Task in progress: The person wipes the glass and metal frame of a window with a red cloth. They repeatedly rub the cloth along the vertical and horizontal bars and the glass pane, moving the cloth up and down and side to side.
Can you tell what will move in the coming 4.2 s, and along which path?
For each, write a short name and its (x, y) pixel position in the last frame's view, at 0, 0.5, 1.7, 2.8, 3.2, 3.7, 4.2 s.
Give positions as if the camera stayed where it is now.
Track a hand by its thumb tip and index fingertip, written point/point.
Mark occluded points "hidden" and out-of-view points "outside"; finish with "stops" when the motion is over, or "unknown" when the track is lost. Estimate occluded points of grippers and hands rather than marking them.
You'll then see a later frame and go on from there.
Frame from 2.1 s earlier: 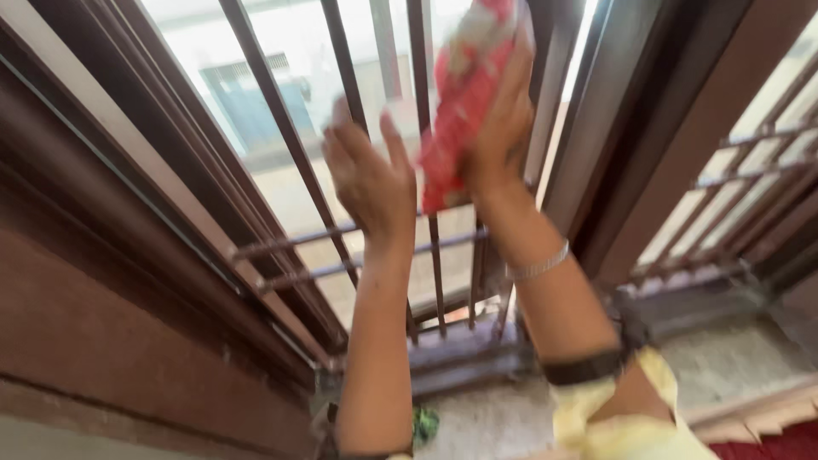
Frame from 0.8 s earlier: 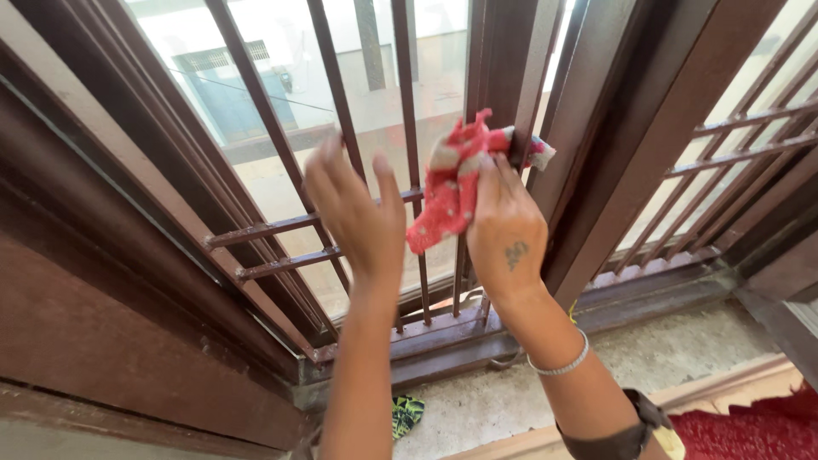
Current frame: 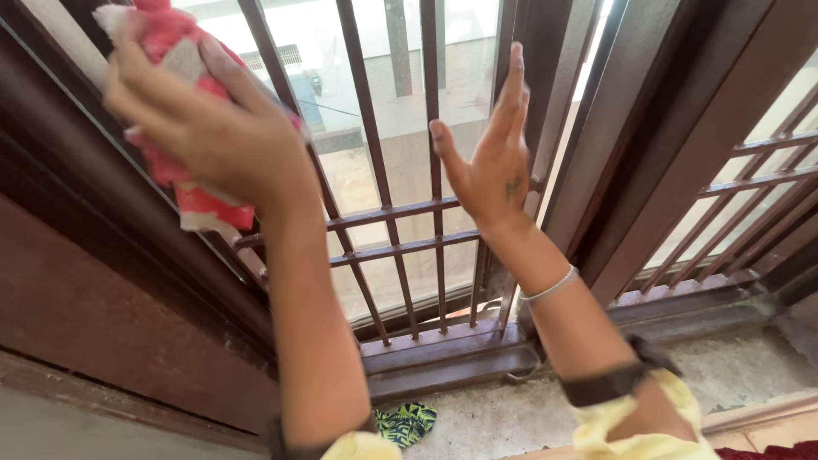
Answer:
red patterned cloth: (185, 96) (198, 106) (243, 114) (330, 256) (336, 81) (349, 85) (399, 230)
left hand: (202, 38)/(128, 14) (221, 86)/(180, 73) outside (345, 243)/(294, 226) (365, 11)/outside (376, 76)/(347, 62) (413, 252)/(383, 220)
right hand: (438, 114)/(536, 29) (416, 135)/(489, 89) (414, 139)/(486, 105) (436, 139)/(477, 118) (463, 121)/(486, 107) (468, 118)/(489, 105) (480, 122)/(487, 111)

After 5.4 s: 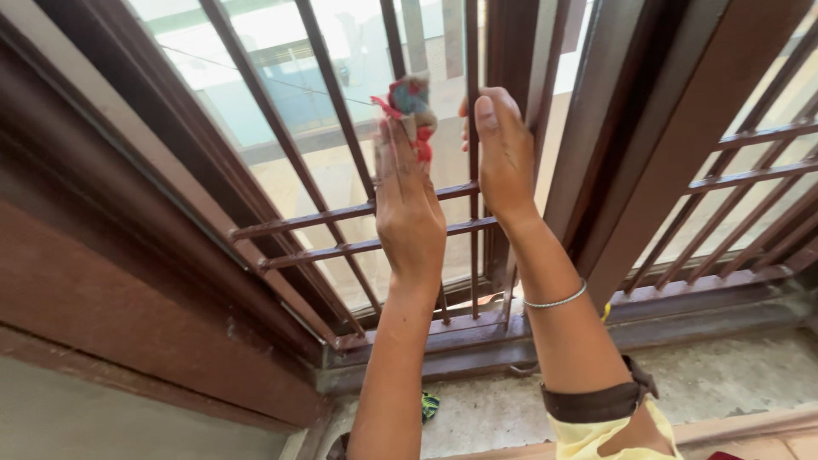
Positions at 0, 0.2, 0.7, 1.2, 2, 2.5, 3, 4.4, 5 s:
red patterned cloth: (409, 112) (415, 146) (448, 268) (587, 234) (435, 100) (457, 139) (302, 263) (247, 154) (185, 110)
left hand: (424, 163)/(393, 123) (419, 192)/(397, 154) (417, 234)/(436, 201) (372, 280)/(365, 258) (391, 321)/(398, 317) (391, 314)/(409, 313) (348, 322)/(309, 289) (247, 161)/(230, 163) (218, 87)/(160, 69)
right hand: (485, 100)/(465, 104) (478, 109)/(464, 105) (469, 260)/(454, 225) (533, 228)/(581, 198) (446, 23)/(457, 35) (446, 154)/(459, 131) (311, 303)/(300, 262) (419, 91)/(451, 93) (442, 94)/(463, 119)

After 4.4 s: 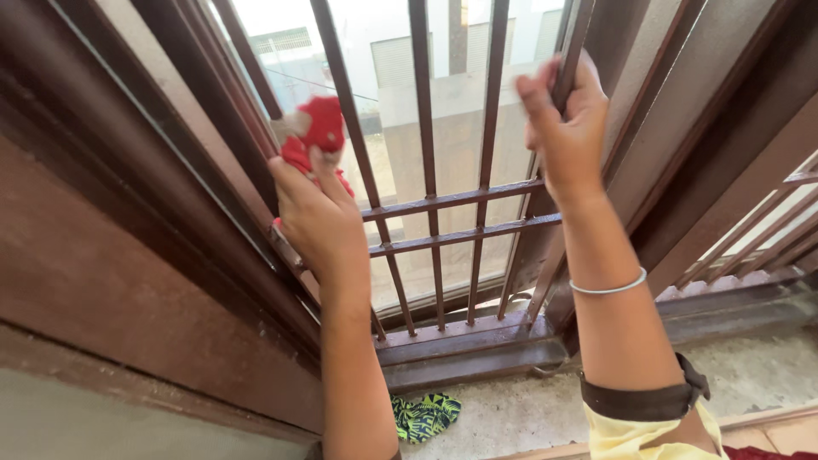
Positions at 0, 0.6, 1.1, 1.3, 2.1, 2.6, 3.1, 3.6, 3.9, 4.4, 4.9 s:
red patterned cloth: (313, 143) (305, 91) (327, 21) (341, 25) (360, 120) (416, 225) (435, 107) (438, 133) (432, 146) (640, 0) (498, 83)
left hand: (315, 151)/(292, 152) (342, 65)/(286, 41) outside/(333, 1) outside (320, 91)/(370, 117) (418, 240)/(391, 248) (455, 100)/(448, 65) (460, 162)/(448, 135) (469, 162)/(446, 144) (576, 130)/(598, 53) (505, 89)/(513, 40)
right hand: (514, 77)/(540, 81) (532, 81)/(549, 109) (530, 84)/(545, 107) (531, 85)/(544, 106) (531, 85)/(542, 100) (530, 89)/(543, 103) (530, 91)/(540, 96) (534, 86)/(542, 101) (541, 89)/(544, 87) (575, 102)/(541, 81) (586, 129)/(562, 73)

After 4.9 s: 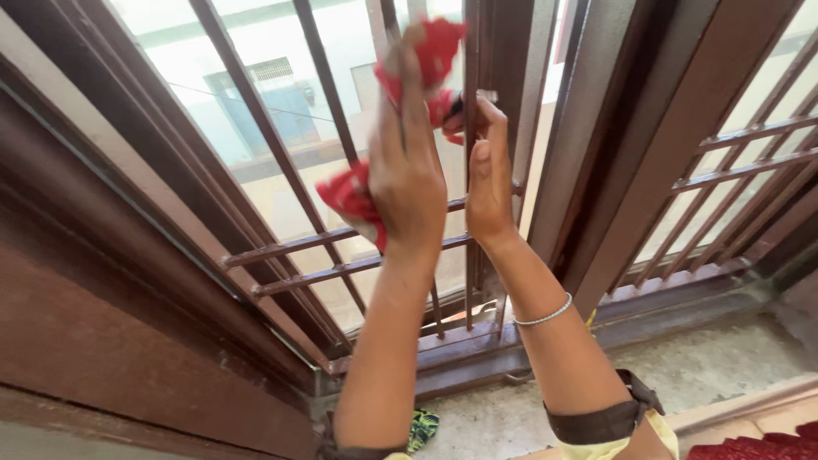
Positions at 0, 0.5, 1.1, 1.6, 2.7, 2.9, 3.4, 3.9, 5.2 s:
red patterned cloth: (409, 109) (403, 171) (498, 257) (464, 58) (487, 108) (482, 118) (363, 252) (180, 55) (212, 206)
left hand: (422, 113)/(410, 71) (443, 180)/(422, 140) (486, 322)/(431, 228) (262, 256)/(239, 226) (240, 126)/(218, 108) (242, 124)/(218, 105) (367, 268)/(340, 238) (153, 37)/outside (243, 235)/(189, 203)
right hand: (486, 147)/(470, 96) (478, 143)/(471, 101) (502, 307)/(534, 264) (456, 61)/(505, 21) (456, 140)/(472, 120) (456, 167)/(481, 139) (425, 329)/(386, 256) (380, 147)/(471, 67) (403, 139)/(491, 74)

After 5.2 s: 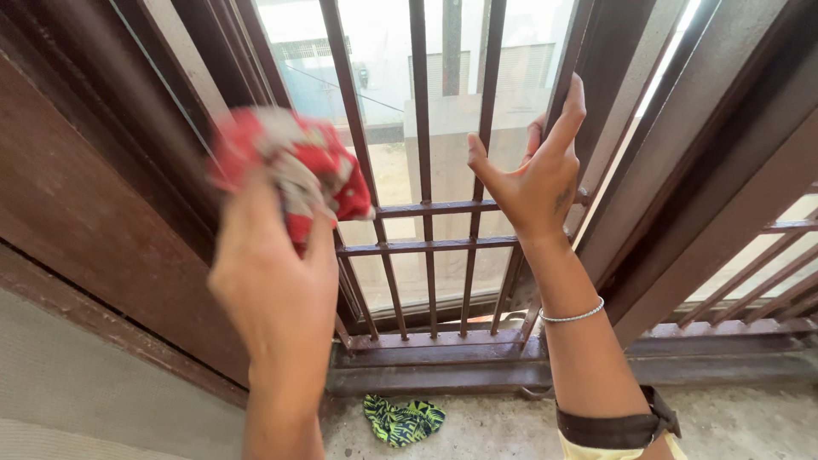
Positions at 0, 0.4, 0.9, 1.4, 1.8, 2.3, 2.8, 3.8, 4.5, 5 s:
red patterned cloth: (291, 172) (376, 51) (373, 97) (384, 220) (458, 64) (440, 119) (434, 181) (489, 157) (483, 289) (617, 226)
left hand: (313, 204)/(273, 166) (350, 18)/outside (336, 112)/(358, 59) (397, 248)/(373, 215) (438, 13)/outside (434, 114)/(401, 85) (435, 207)/(405, 167) (492, 191)/(494, 145) (493, 262)/(474, 228) (484, 291)/(423, 209)
right hand: (470, 136)/(573, 81) (468, 140)/(576, 75) (463, 145)/(569, 89) (467, 149)/(571, 91) (513, 133)/(565, 94) (522, 131)/(567, 92) (522, 134)/(560, 98) (548, 136)/(551, 92) (579, 222)/(581, 155) (555, 157)/(603, 95)

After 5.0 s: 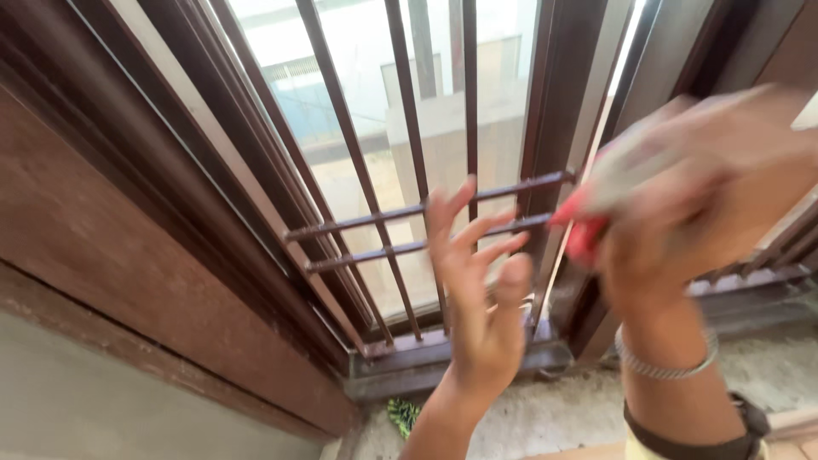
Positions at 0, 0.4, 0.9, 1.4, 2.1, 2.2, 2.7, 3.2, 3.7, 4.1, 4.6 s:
red patterned cloth: (626, 185) (530, 31) (529, 100) (407, 253) (293, 70) (302, 97) (335, 219) (357, 53) (365, 60) (368, 73) (382, 145)
left hand: (508, 261)/(438, 193) (469, 319)/(460, 298) (465, 325)/(462, 314) (419, 282)/(385, 259) (288, 62)/(232, 55) (298, 83)/(248, 73) (356, 233)/(308, 199) (348, 16)/outside (353, 30)/(315, 24) (361, 40)/(322, 40) (381, 129)/(357, 133)
right hand: (560, 128)/(599, 65) (515, 58)/(561, 10) (515, 114)/(555, 71) (473, 292)/(421, 236) (471, 96)/(565, 29) (469, 96)/(551, 37) (468, 105)/(549, 49) (466, 106)/(554, 40) (471, 106)/(559, 47) (467, 106)/(557, 45) (467, 106)/(553, 53)

